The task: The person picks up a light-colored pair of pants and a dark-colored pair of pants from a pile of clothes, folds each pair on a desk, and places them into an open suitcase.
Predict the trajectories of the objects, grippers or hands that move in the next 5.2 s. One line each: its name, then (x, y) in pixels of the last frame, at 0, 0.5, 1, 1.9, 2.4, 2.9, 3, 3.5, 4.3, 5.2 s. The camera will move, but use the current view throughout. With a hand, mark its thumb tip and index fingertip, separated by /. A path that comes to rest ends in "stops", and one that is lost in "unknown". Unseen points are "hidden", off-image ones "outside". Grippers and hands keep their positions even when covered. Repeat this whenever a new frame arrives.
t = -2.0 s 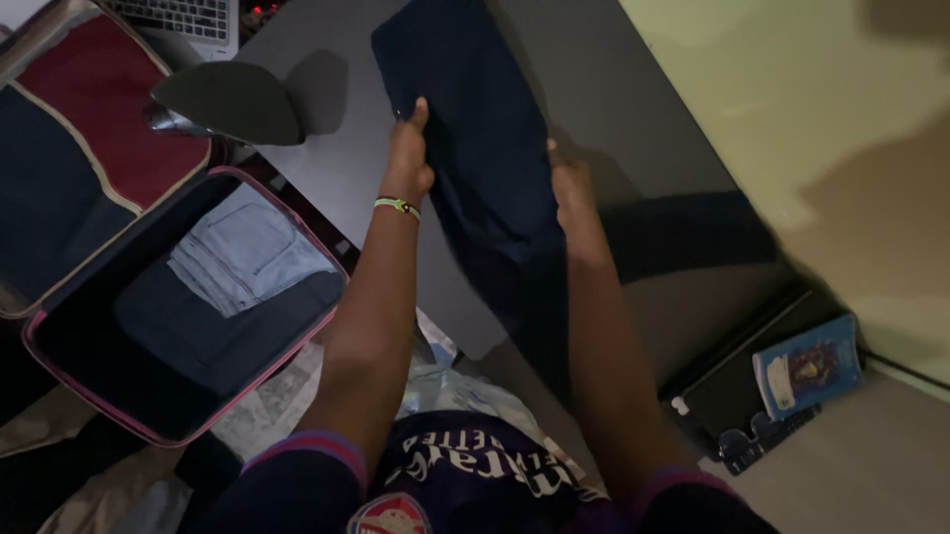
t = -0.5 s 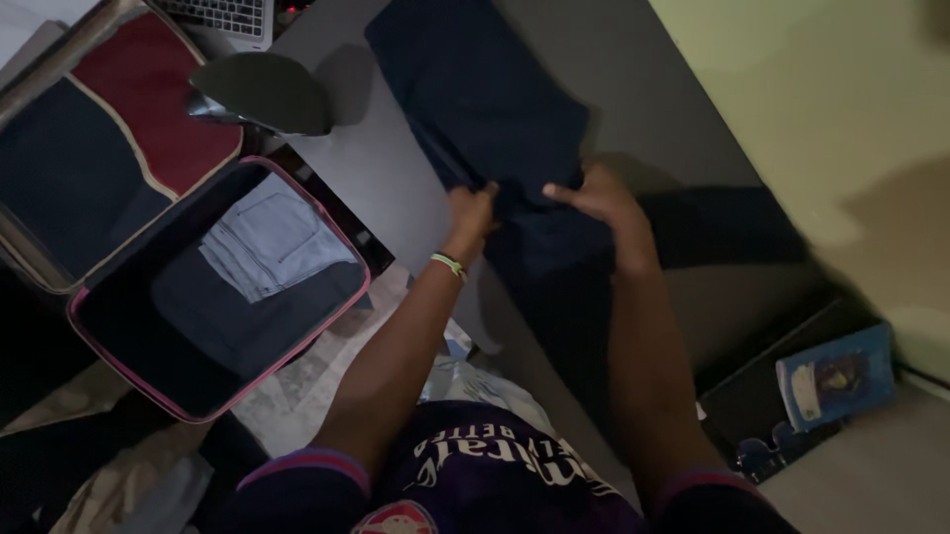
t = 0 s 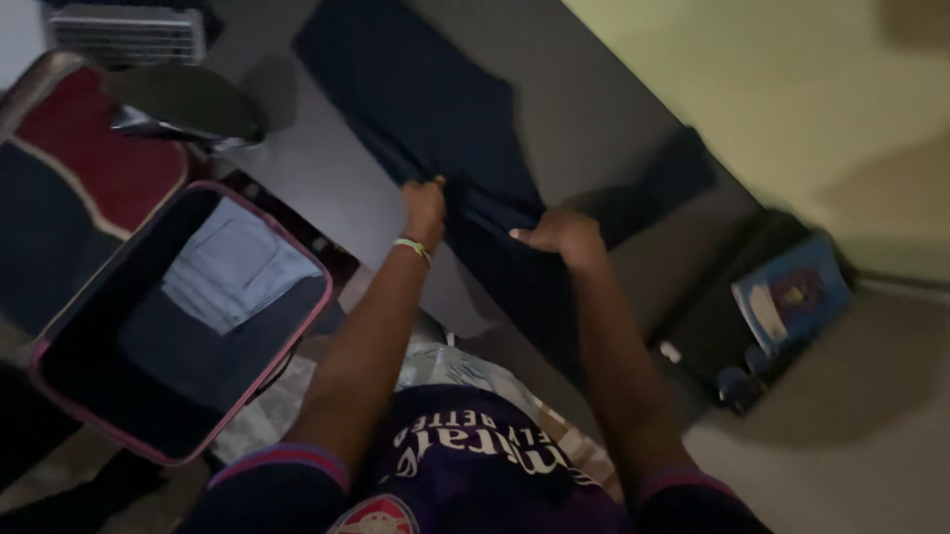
dark navy pants: (482, 200) (482, 163) (470, 150) (430, 150) (424, 161) (416, 147) (410, 145) (440, 145) (487, 172) (414, 128)
left hand: (442, 176)/(438, 180) (437, 141)/(424, 140) (431, 146)/(419, 140) (490, 248)/(483, 247) (513, 280)/(508, 279) (479, 251)/(470, 260) (466, 239)/(460, 248) (427, 182)/(427, 194) (431, 140)/(425, 154) (442, 110)/(429, 82)
right hand: (516, 235)/(550, 230) (547, 249)/(580, 253) (589, 263)/(620, 255) (548, 261)/(566, 262) (574, 292)/(588, 273) (564, 288)/(580, 271) (557, 282)/(574, 265) (517, 208)/(532, 199) (519, 132)/(527, 142) (478, 72)/(480, 58)

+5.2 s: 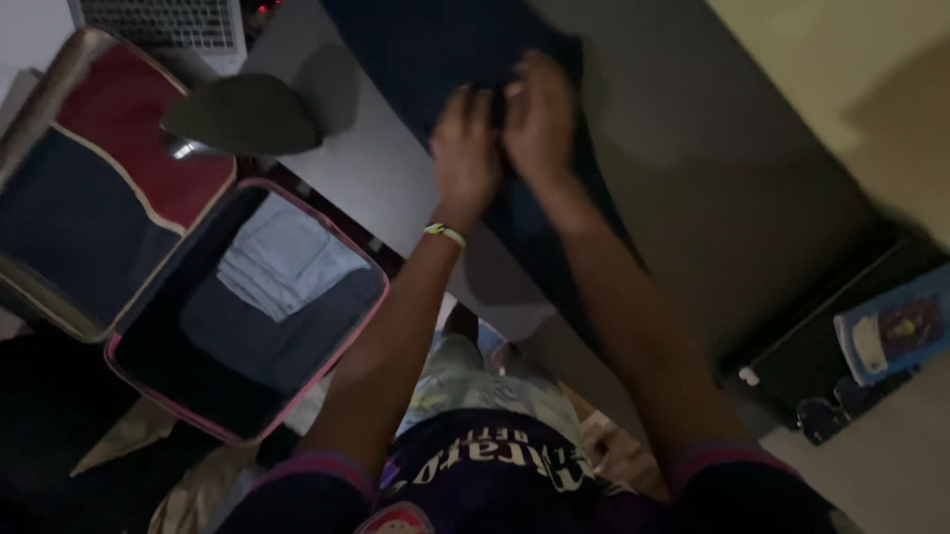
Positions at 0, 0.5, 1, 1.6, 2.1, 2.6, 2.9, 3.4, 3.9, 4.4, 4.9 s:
left hand: (479, 130)/(464, 96) (462, 102)/(440, 54) (499, 205)/(491, 163) (463, 189)/(447, 150) (442, 183)/(422, 149) (440, 186)/(419, 151) (449, 186)/(426, 152) (520, 289)/(518, 249) (478, 285)/(455, 243) (451, 252)/(437, 216) (409, 168)/(375, 128)
right hand: (524, 86)/(527, 67) (508, 204)/(522, 164) (529, 286)/(539, 247) (547, 303)/(556, 271) (460, 218)/(461, 189) (460, 182)/(477, 142) (502, 237)/(519, 197) (569, 302)/(591, 268) (575, 338)/(590, 308) (494, 284)/(494, 251) (441, 172)/(444, 134)

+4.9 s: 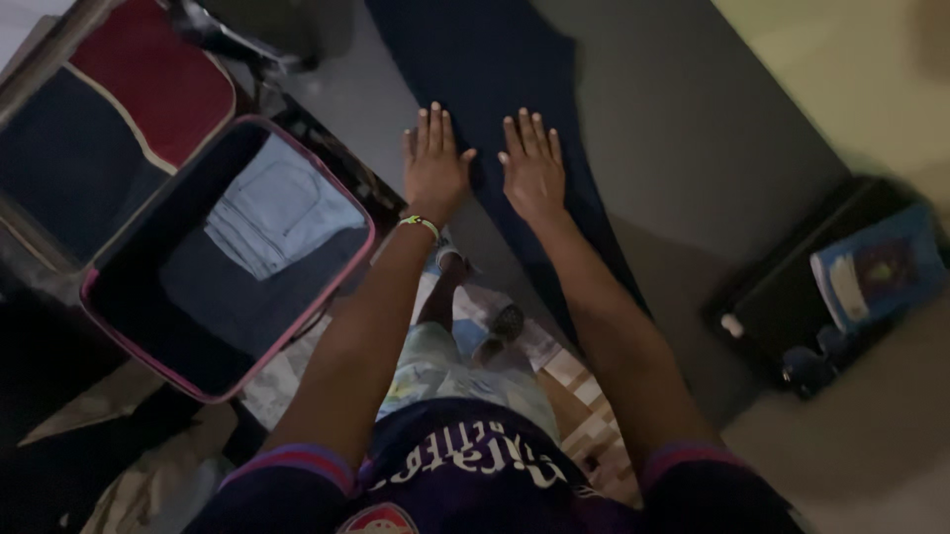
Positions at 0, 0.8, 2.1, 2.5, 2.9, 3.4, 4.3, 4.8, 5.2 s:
dark navy pants: (497, 163) (497, 163) (497, 163) (497, 163) (497, 163) (497, 163) (474, 175) (496, 150) (498, 130)
left hand: (472, 149)/(444, 111) (482, 62)/(462, 12) (491, 121)/(485, 76) (536, 217)/(523, 171) (551, 260)/(549, 215) (591, 360)/(604, 310) (544, 339)/(549, 288) (495, 227)/(490, 210) (487, 173)/(486, 173)
right hand: (500, 156)/(506, 122) (488, 40)/outside (501, 142)/(516, 102) (539, 214)/(555, 176) (558, 257)/(573, 221) (618, 317)/(650, 295) (564, 279)/(568, 249) (565, 174)/(547, 184) (554, 136)/(538, 143)

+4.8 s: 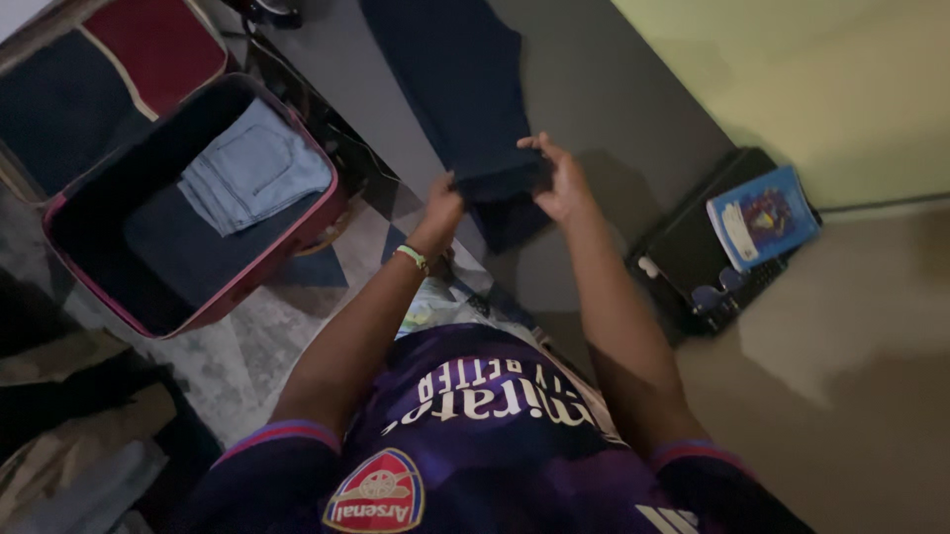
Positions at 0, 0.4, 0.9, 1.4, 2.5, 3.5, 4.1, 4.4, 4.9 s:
dark navy pants: (475, 119) (476, 103) (479, 102) (460, 87) (460, 87) (460, 87) (446, 84) (449, 112) (457, 141)
left hand: (471, 190)/(467, 176) (466, 138)/(465, 140) (468, 133)/(469, 143) (479, 193)/(478, 151) (466, 183)/(455, 144) (460, 174)/(452, 144) (448, 214)/(420, 154) (438, 222)/(411, 204) (428, 236)/(414, 210)
right hand: (543, 136)/(526, 146) (532, 104)/(516, 113) (516, 93)/(514, 94) (489, 164)/(487, 134) (460, 131)/(467, 98) (442, 112)/(445, 78) (495, 192)/(523, 173) (488, 221)/(515, 196) (488, 245)/(503, 206)

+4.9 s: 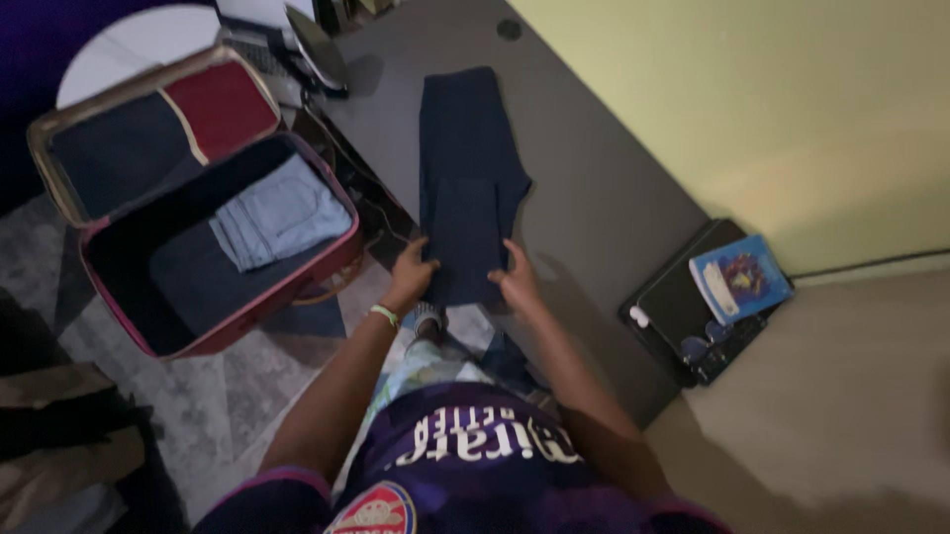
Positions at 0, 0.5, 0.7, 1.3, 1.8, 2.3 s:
dark navy pants: (468, 188) (461, 197) (461, 179) (504, 191) stops
left hand: (435, 263)/(425, 240) (416, 236)/(428, 251) (400, 215)/(428, 236) (446, 143)/(459, 155) (480, 173)/(469, 153) (492, 232)/(491, 196)
right hand: (490, 276)/(505, 244) (515, 236)/(496, 245) (545, 216)/(508, 218) (561, 136)/(549, 139) (533, 148)/(549, 134) (504, 250)/(517, 218)

